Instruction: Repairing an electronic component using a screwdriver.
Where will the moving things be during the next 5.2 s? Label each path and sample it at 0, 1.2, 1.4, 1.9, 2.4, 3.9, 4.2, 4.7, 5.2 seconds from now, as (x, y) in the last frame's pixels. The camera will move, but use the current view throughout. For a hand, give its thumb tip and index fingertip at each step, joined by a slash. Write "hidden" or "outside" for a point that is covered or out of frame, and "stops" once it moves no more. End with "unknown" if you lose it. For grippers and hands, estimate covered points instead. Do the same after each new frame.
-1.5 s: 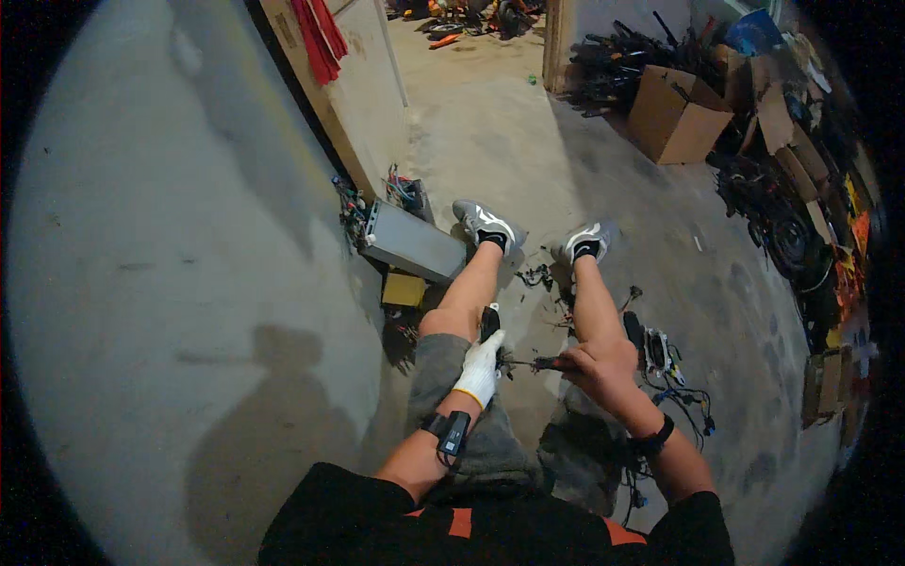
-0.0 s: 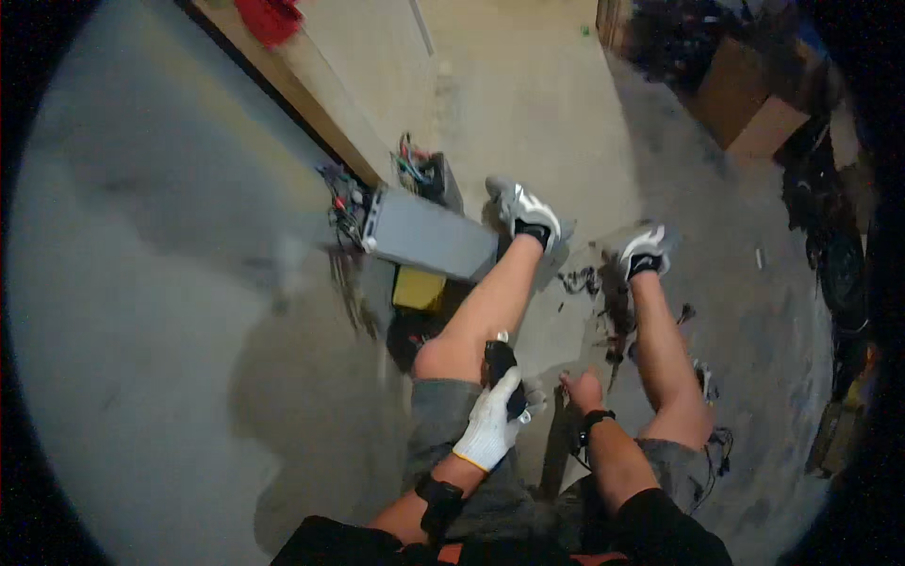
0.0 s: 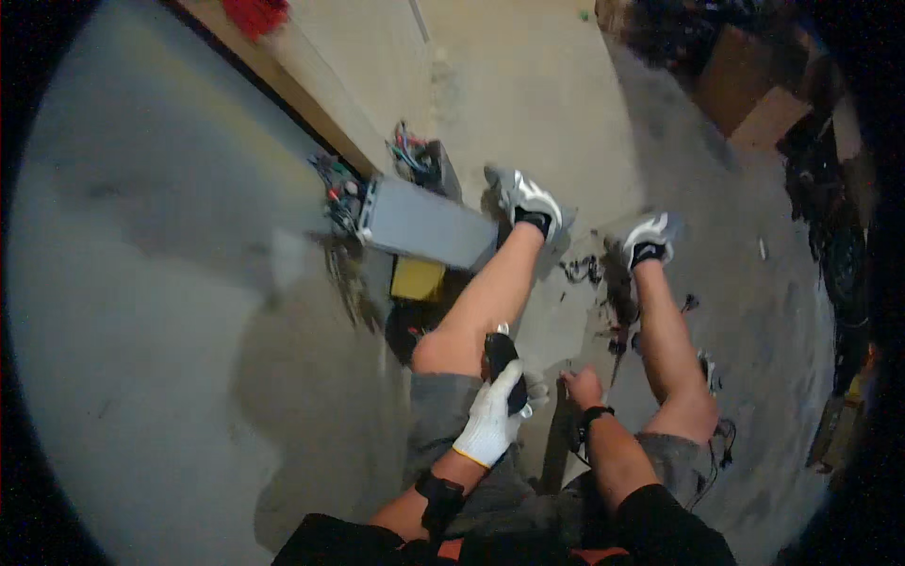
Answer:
black oblong electronic component with metal tabs: (505, 369) (507, 375) (501, 371) (511, 361) (510, 362) (492, 335) (494, 344) (497, 351) (521, 363)
red and black screwdriver: (619, 344) (619, 344) (619, 344) hidden hidden hidden hidden hidden (601, 342)
left hand: (515, 366)/(523, 370) (487, 353)/(523, 361) (474, 351)/(514, 353) (491, 345)/(516, 348) (493, 344)/(514, 346) (504, 345)/(514, 339) (505, 351)/(513, 349) (506, 353)/(519, 358) (526, 357)/(536, 359)
right hand: (562, 372)/(581, 372) (568, 344)/(572, 343) (568, 332)/(571, 328) (533, 402)/(535, 393) (528, 404)/(529, 395) (513, 401)/(515, 395) (609, 359)/(590, 360) (611, 374)/(618, 358) (615, 385)/(651, 359)

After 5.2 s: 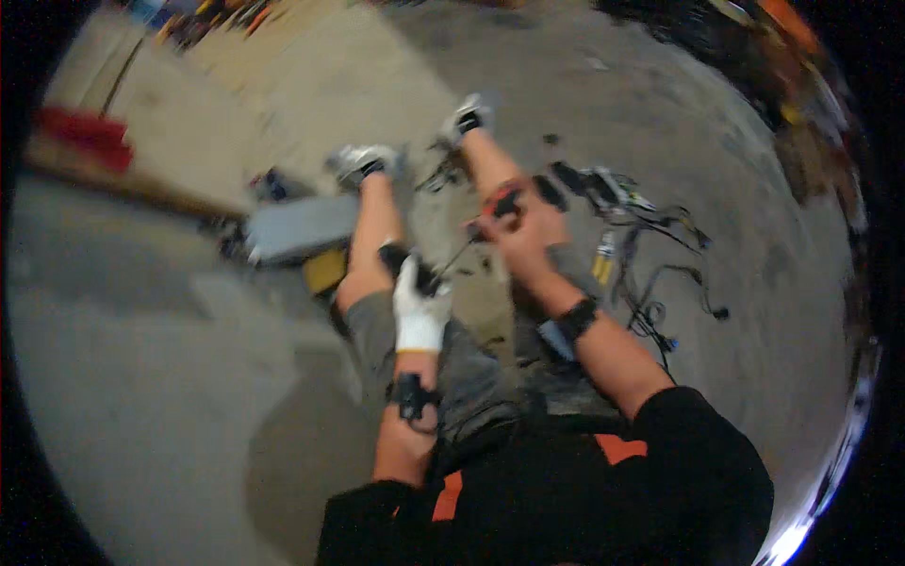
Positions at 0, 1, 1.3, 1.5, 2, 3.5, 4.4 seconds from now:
red and black screwdriver: (485, 221) (479, 229) (478, 230) (479, 229) (482, 229) (474, 236) (474, 237)
left hand: (408, 261)/(419, 258) (410, 265)/(416, 263) (412, 266)/(417, 264) (418, 267)/(421, 263) (426, 272)/(429, 264) (414, 269)/(422, 269) (422, 274)/(430, 271)
right hand: (474, 223)/(498, 189) (470, 232)/(498, 179) (468, 233)/(495, 182) (469, 231)/(496, 180) (470, 223)/(501, 182) (487, 207)/(484, 190) (491, 200)/(483, 185)

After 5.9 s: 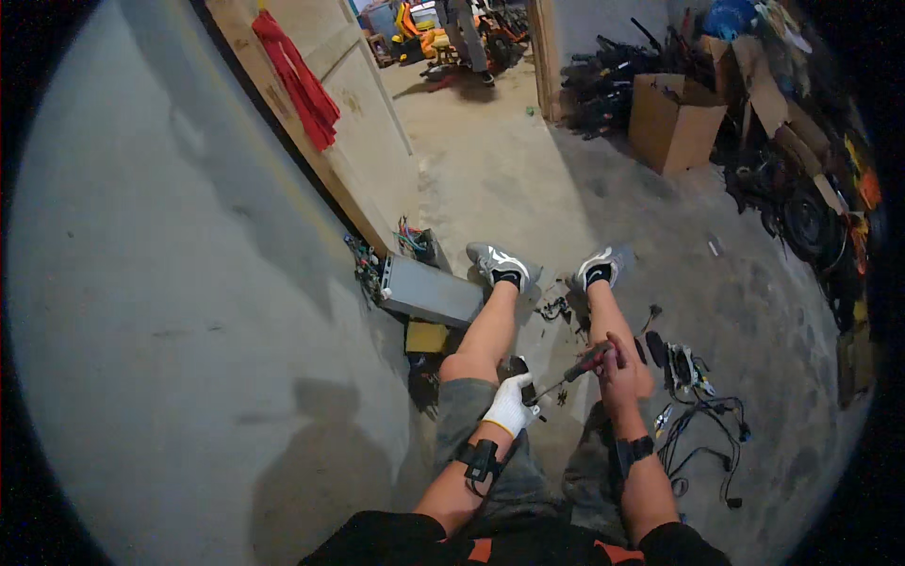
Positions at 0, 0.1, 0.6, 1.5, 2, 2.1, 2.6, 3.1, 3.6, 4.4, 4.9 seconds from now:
left hand: (527, 377)/(530, 378) (523, 375)/(527, 379) (524, 374)/(528, 379) (526, 378)/(530, 380) (524, 381)/(532, 379) (528, 376)/(533, 376) (521, 372)/(525, 376) (515, 364)/(523, 368) stops
right hand: (610, 347)/(607, 332) (605, 349)/(604, 334) (608, 347)/(603, 333) (600, 353)/(601, 336) (601, 351)/(604, 335) (606, 354)/(612, 336) (598, 356)/(603, 336) (590, 362)/(595, 340) (595, 357)/(598, 341) stops

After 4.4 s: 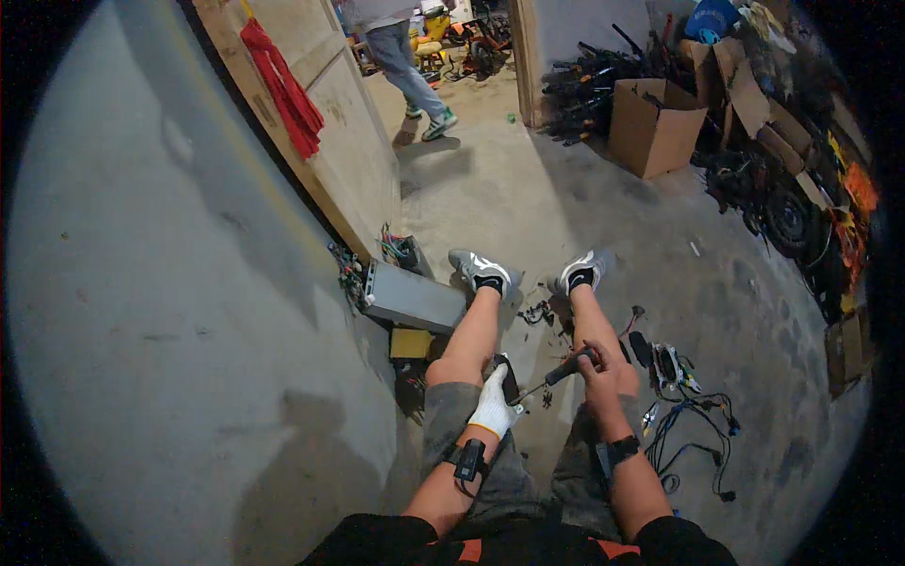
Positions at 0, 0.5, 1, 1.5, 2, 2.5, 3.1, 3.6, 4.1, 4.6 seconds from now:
right hand: (583, 356)/(585, 341) (581, 355)/(585, 342) (573, 361)/(577, 340) (571, 358)/(583, 349) (575, 366)/(581, 340) (570, 367)/(578, 351) (589, 364)/(591, 349) (574, 373)/(578, 348) (577, 367)/(584, 354) (587, 364)/(593, 356)

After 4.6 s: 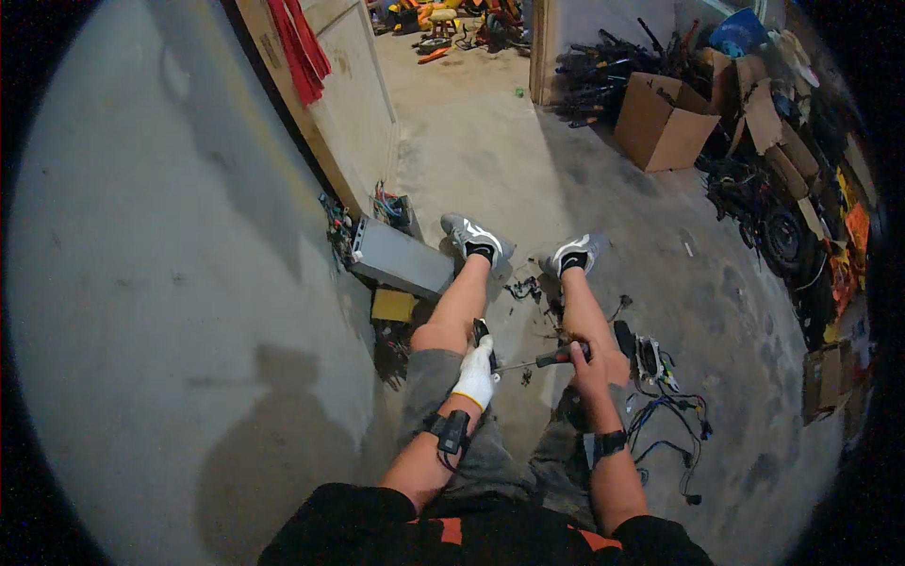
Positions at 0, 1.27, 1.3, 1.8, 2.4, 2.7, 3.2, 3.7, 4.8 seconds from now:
black oblong electronic component with metal tabs: (484, 342) (480, 331) (482, 329) (489, 343) (489, 351) (487, 344) (488, 350) (493, 358) (486, 336)
left hand: (487, 335)/(490, 340) (488, 335)/(486, 335) (489, 334)/(487, 333) (492, 341)/(494, 345) (493, 345)/(497, 355) (494, 344)/(496, 349) (492, 345)/(497, 353) (497, 351)/(500, 358) (494, 338)/(495, 341)
right hand: (571, 346)/(577, 339) (572, 343)/(561, 348) (574, 344)/(562, 347) (579, 338)/(570, 339) (579, 339)/(567, 354) (589, 336)/(575, 349) (595, 334)/(577, 328) (578, 344)/(573, 334) (592, 335)/(579, 343)

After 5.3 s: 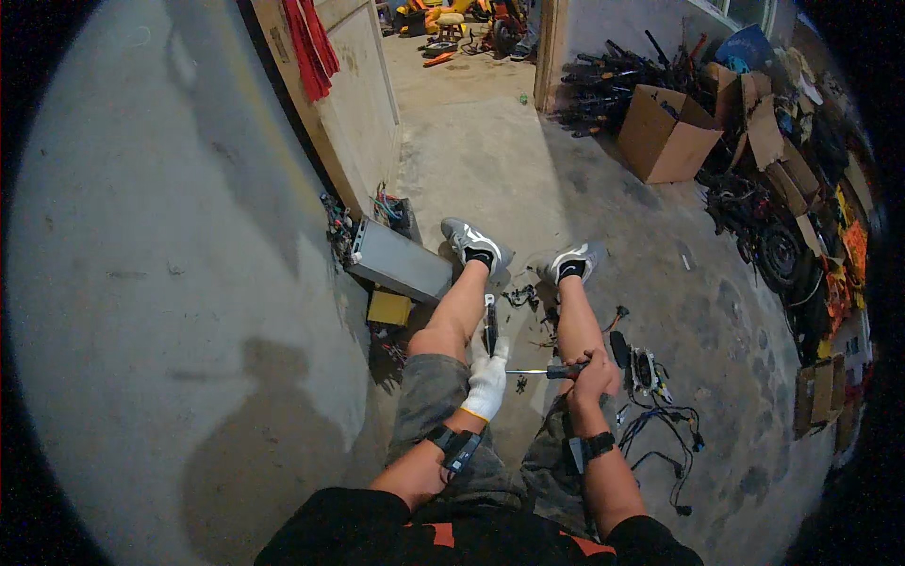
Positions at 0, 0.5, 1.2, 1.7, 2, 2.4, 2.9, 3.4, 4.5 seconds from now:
red and black screwdriver: (563, 372) (571, 370) (536, 372) hidden hidden hidden hidden hidden hidden
left hand: (505, 341)/(484, 325) (512, 340)/(504, 328) (482, 327)/(493, 328) (464, 328)/(484, 330) (458, 326)/(483, 326) (464, 330)/(492, 325) (468, 325)/(490, 320) (485, 331)/(498, 327) (477, 328)/(497, 336)
right hand: (595, 349)/(587, 352) (612, 347)/(604, 351) (527, 327)/(531, 332) (522, 386)/(532, 381) (522, 382)/(527, 380) (526, 345)/(530, 349) (512, 354)/(513, 348) (510, 357)/(511, 351) (490, 361)/(493, 354)

